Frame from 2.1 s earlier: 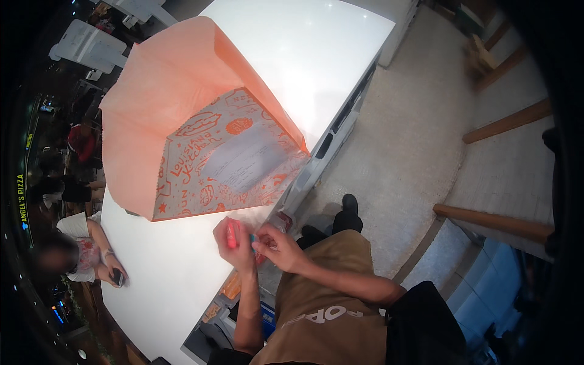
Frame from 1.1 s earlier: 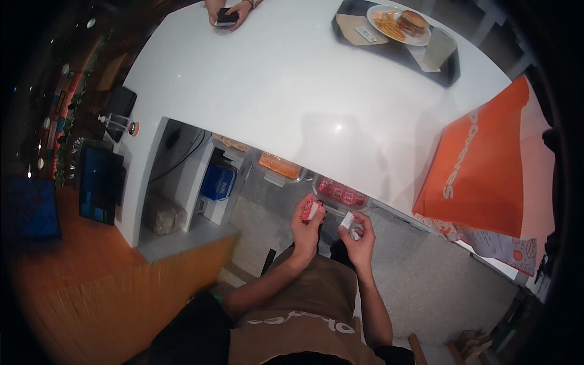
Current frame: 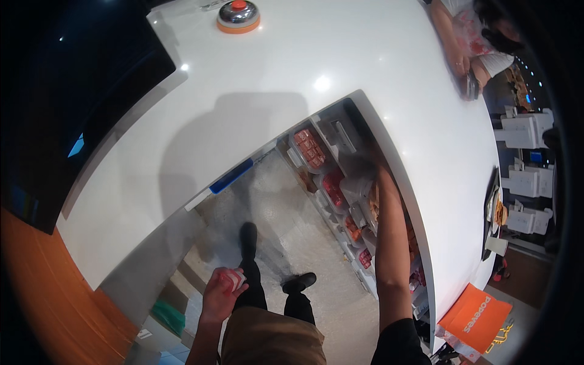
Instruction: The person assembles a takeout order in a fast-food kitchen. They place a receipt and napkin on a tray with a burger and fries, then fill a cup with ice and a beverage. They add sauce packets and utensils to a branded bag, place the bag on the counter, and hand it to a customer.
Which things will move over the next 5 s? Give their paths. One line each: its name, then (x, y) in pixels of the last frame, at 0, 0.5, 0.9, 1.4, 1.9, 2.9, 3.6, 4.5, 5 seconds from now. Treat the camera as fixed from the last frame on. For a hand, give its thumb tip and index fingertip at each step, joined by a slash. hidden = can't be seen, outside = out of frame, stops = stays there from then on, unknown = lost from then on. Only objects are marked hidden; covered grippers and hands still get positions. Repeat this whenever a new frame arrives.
large orange Popeyes paper bag: (473, 321) (473, 321) (473, 321) (473, 321) (473, 321) (473, 321) (473, 321) (473, 321) (468, 296)
bunch of red sauce cups: (232, 280) (238, 267) (406, 314) (509, 331) hidden hidden hidden hidden hidden
blue-lidded sauce cup: hidden hidden (412, 330) (502, 335) hidden hidden hidden hidden hidden
crumpled white paper slip: (371, 313) (390, 330) (404, 342) hidden hidden hidden outside hidden hidden
left hand: (224, 280)/(227, 268) (236, 268)/(240, 244) (405, 321)/(413, 297) (503, 338)/(513, 324) (497, 321)/(498, 316) (427, 315)/(427, 309) (422, 364)/(425, 360) (509, 313)/(510, 312) (445, 320)/(460, 291)
right hand: (368, 134)/(374, 133) (357, 146)/(361, 147) (407, 335)/(417, 328) outside (415, 316)/(412, 315) (424, 309)/(426, 308) outside/(413, 364) (465, 341)/(467, 336) (455, 312)/(455, 300)

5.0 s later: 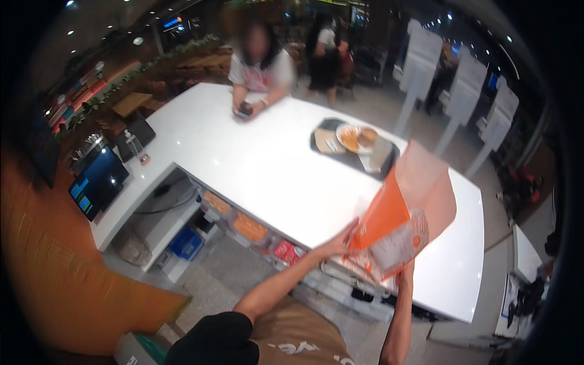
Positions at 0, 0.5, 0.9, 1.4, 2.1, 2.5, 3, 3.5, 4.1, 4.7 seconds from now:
large orange Popeyes paper bag: (401, 219) (298, 170) (281, 139) (282, 107) (282, 107) (282, 107) (282, 107) (282, 107) (282, 107) hidden
crumpled white paper slip: hidden hidden hidden (282, 170) hidden hidden hidden hidden hidden (223, 214)
empty black serving tray: (135, 139) (135, 139) (135, 139) (135, 139) (134, 142) (137, 137) (155, 129) (186, 135) (237, 163) (101, 159)
left hand: (358, 254)/(357, 218) (255, 194)/(256, 174) (236, 141)/(243, 134) (175, 135)/(171, 142) (151, 149)/(144, 152) (151, 143)/(148, 141) (177, 131)/(176, 126) (208, 147)/(207, 140) (264, 205)/(267, 193) (216, 202)/(234, 196)
right hand: (409, 248)/(402, 239) (307, 193)/(304, 188) (279, 148)/(279, 147) (285, 157)/(284, 160) (268, 203)/(268, 205) (274, 203)/(269, 208) (281, 207)/(276, 214) (327, 223)/(318, 233) (306, 183)/(305, 187) (212, 213)/(219, 200)

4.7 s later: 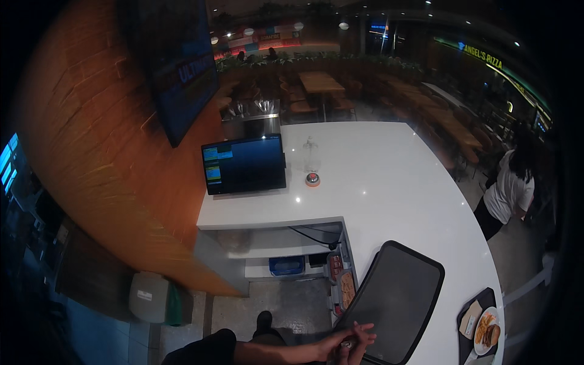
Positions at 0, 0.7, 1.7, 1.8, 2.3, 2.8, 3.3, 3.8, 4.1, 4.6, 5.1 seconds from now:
left hand: (353, 328)/(371, 328) (227, 305)/(230, 306) (217, 347)/(215, 346) (216, 347)/(214, 346) (210, 344)/(207, 344) (206, 343)/(203, 343) (204, 343)/(201, 343) (205, 343)/(201, 342) (204, 341)/(201, 341) (208, 341)/(204, 344) (215, 346)/(211, 346)
right hand: (341, 346)/(358, 328) (240, 199)/(241, 192) (229, 184)/(228, 171) (223, 180)/(220, 166) (231, 181)/(231, 168) (226, 172)/(226, 162) (227, 175)/(228, 164) (223, 174)/(222, 163) (234, 173)/(234, 163) (234, 168)/(233, 160) (226, 174)/(224, 163)

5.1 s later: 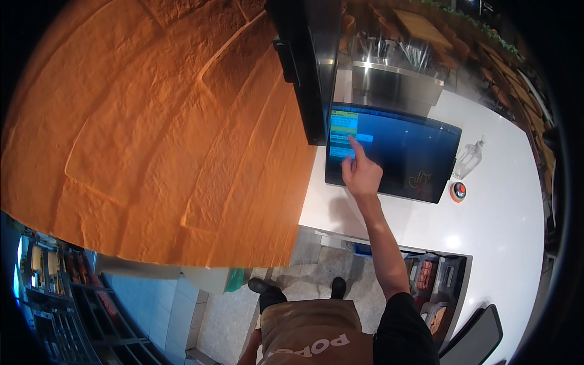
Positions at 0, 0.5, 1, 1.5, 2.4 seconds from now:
left hand: (272, 333)/(266, 329) (270, 331)/(266, 329) (264, 333)/(261, 331) (220, 310)/(223, 310) (208, 298)/(211, 299)
right hand: (351, 157)/(351, 138) (355, 167)/(354, 150) (365, 186)/(366, 179) (319, 274)/(321, 275) (309, 309)/(308, 310)

